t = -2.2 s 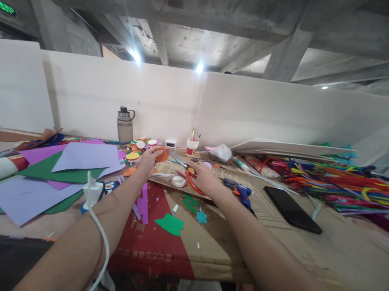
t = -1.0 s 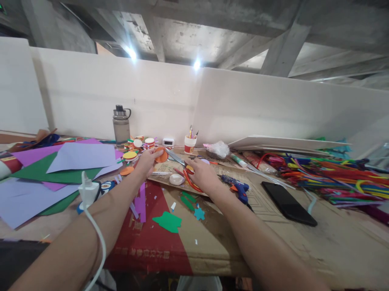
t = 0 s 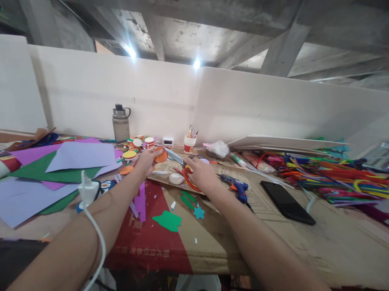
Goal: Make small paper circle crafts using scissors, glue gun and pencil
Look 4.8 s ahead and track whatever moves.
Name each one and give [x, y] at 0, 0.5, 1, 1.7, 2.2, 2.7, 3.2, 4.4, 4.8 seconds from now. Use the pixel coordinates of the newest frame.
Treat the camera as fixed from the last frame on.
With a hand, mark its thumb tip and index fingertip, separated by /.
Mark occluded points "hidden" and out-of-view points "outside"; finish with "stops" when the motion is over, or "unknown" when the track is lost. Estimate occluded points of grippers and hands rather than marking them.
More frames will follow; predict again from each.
orange paper circle: [161, 155] [160, 156] [160, 155] [164, 156] [176, 165] [180, 169] [165, 163] [173, 163] [174, 165]
red and yellow handled scissors: [185, 167] [184, 167] [184, 168] [190, 176] [196, 185] stops
white paper cup bottom: [176, 178] [176, 178] [176, 178] [176, 178] [176, 178] [176, 178] [176, 177] [180, 162] [179, 164]
left hand: [165, 150]/[164, 149] [164, 151]/[163, 150] [163, 151]/[162, 150] [168, 151]/[167, 149] [181, 161]/[181, 158] [187, 165]/[185, 164] [169, 156]/[168, 155] [175, 155]/[180, 154] [179, 156]/[184, 155]
right hand: [185, 168]/[183, 161] [189, 170]/[183, 162] [191, 171]/[183, 163] [194, 175]/[194, 174] [187, 163]/[184, 152] [192, 161]/[190, 164] [178, 178]/[176, 175] [182, 169]/[179, 154] [183, 170]/[178, 156]

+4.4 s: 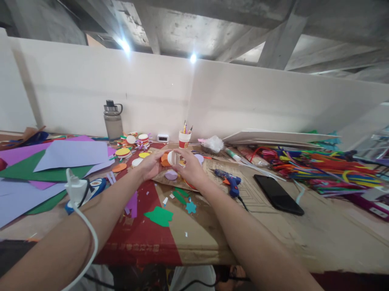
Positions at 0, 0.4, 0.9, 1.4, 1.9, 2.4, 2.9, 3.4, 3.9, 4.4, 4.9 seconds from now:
orange paper circle: [165, 159] [166, 161] hidden hidden hidden hidden hidden hidden hidden [172, 148] [172, 148]
left hand: [167, 152]/[172, 150] [171, 152]/[176, 152] [172, 152]/[177, 152] [170, 151]/[178, 151] [171, 150]/[177, 149] [169, 148]/[178, 150] [168, 147]/[177, 149] [168, 147]/[177, 150] [174, 154]/[174, 146] [176, 156]/[176, 150] [177, 158]/[177, 151]
right hand: [174, 166]/[171, 150] [175, 166]/[170, 152] [175, 167]/[169, 154] [174, 167]/[169, 156] [174, 166]/[171, 153] [174, 166]/[171, 153] [173, 166]/[171, 152] [174, 166]/[170, 151] [173, 160]/[174, 148] [176, 156]/[181, 156] [179, 157]/[181, 159]

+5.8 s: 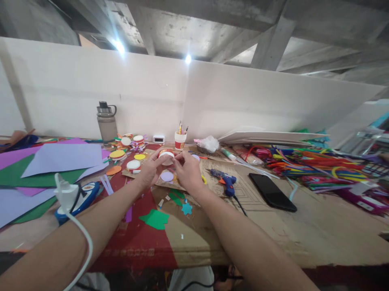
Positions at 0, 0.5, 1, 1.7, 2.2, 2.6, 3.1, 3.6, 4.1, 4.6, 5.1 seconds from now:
left hand: [168, 154]/[171, 149] [166, 152]/[172, 147] [166, 152]/[172, 145] [172, 158]/[175, 151] [168, 156]/[171, 153] [169, 159]/[171, 157] [167, 158]/[172, 155] [167, 155]/[171, 153] [170, 156]/[170, 149] [170, 158]/[170, 152] [164, 150]/[165, 147]
right hand: [173, 159]/[175, 162] [178, 157]/[178, 161] [176, 158]/[176, 161] [177, 157]/[179, 160] [174, 158]/[176, 153] [168, 167]/[171, 156] [169, 166]/[169, 159] [170, 165]/[169, 156] [174, 156]/[176, 146] [174, 156]/[173, 154] [174, 156]/[175, 156]

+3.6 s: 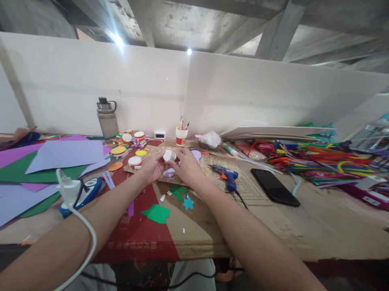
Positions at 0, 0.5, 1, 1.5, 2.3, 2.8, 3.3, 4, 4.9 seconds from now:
orange paper circle: hidden hidden [168, 149] [164, 148] [150, 142] [147, 141] [153, 140] [160, 148] hidden
white paper cup bottom: [169, 156] [167, 152] [168, 152] [163, 148] [149, 143] [146, 141] [152, 141] [158, 148] [160, 145]
pen with red ends: hidden hidden hidden [203, 152] [186, 147] [173, 162] [170, 158] [184, 143] [191, 154]
left hand: [168, 150]/[172, 148] [171, 151]/[170, 144] [171, 153]/[171, 147] [164, 146]/[165, 143] [150, 140]/[148, 140] [148, 137]/[146, 137] [153, 139]/[154, 135] [159, 145]/[158, 143] [159, 144]/[159, 143]
right hand: [171, 160]/[170, 151] [174, 152]/[177, 141] [175, 152]/[174, 150] [175, 151]/[176, 151] [192, 147]/[190, 150] [177, 164]/[176, 168] [174, 161]/[173, 162] [177, 147]/[182, 137] [182, 144]/[181, 147]

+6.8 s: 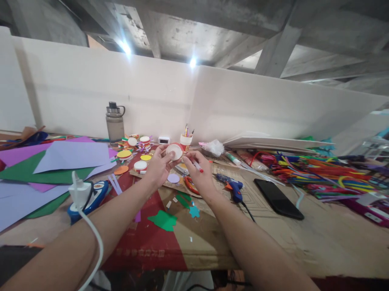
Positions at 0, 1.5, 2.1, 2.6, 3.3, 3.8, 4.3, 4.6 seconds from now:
white paper cup bottom: [174, 152] [180, 158] [178, 157] [172, 153] [172, 153] [172, 153] [174, 155] [175, 156]
pen with red ends: [196, 164] [198, 166] [199, 166] [200, 167] [208, 167] [213, 165] [213, 158] [213, 158]
left hand: [177, 152]/[170, 146] [183, 157]/[181, 148] [181, 156]/[179, 146] [175, 152]/[170, 140] [175, 152]/[172, 142] [174, 152]/[172, 147] [177, 154]/[174, 148] [178, 154]/[176, 149]
right hand: [185, 157]/[185, 157] [189, 157]/[190, 162] [189, 156]/[188, 160] [189, 154]/[186, 157] [195, 152]/[192, 151] [201, 151]/[193, 152] [196, 151]/[193, 154] [197, 151]/[193, 155]

